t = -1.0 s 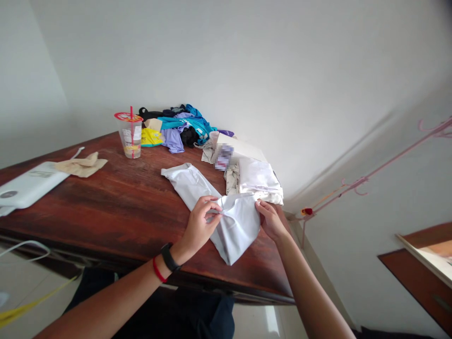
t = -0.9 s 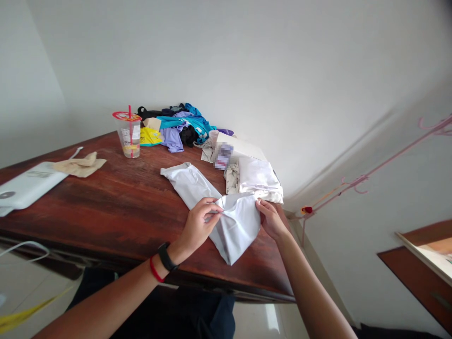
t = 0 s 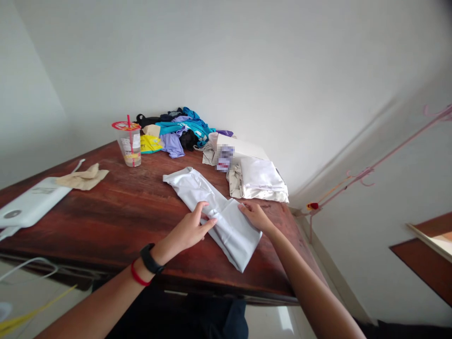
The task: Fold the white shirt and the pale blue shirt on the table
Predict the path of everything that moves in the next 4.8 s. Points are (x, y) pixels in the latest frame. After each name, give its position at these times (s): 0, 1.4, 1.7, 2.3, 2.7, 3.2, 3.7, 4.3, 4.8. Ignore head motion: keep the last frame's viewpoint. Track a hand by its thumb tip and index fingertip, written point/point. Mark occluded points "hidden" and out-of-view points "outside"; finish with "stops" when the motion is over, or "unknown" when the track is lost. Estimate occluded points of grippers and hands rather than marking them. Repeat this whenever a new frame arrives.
pale blue-white shirt: (218, 215) (215, 211) (216, 211) (212, 211) (218, 216) (223, 248) (222, 248) (213, 219) (212, 222)
left hand: (216, 219)/(211, 208) (237, 235)/(244, 218) (239, 228)/(244, 208) (232, 231)/(235, 215) (231, 234)/(234, 216) (207, 270)/(226, 252) (184, 274)/(217, 252) (202, 215)/(205, 233) (204, 234)/(198, 225)
right hand: (239, 206)/(237, 210) (241, 206)/(237, 198) (241, 199)/(237, 192) (240, 212)/(237, 204) (250, 232)/(245, 212) (258, 273)/(244, 247) (237, 254)/(229, 240) (230, 210)/(228, 218) (229, 210)/(230, 219)

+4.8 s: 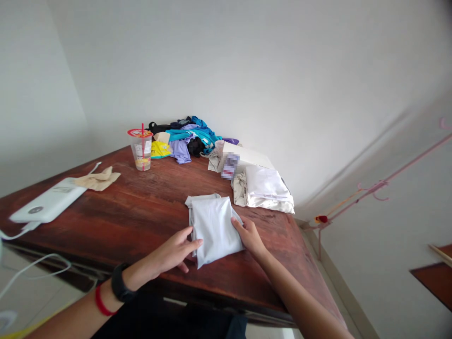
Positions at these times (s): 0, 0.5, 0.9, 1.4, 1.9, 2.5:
pale blue-white shirt: (215, 229) (216, 229) (215, 236) (218, 240) (216, 240) (210, 242)
left hand: (206, 240)/(201, 230) (202, 203)/(191, 192) (200, 211)/(202, 200) (224, 220)/(226, 207) (223, 229)/(224, 211) (205, 218)/(209, 205)
right hand: (232, 217)/(232, 227) (228, 199)/(225, 206) (225, 206)/(230, 214) (223, 208)/(229, 217) (224, 207)/(222, 202) (202, 236)/(210, 205)

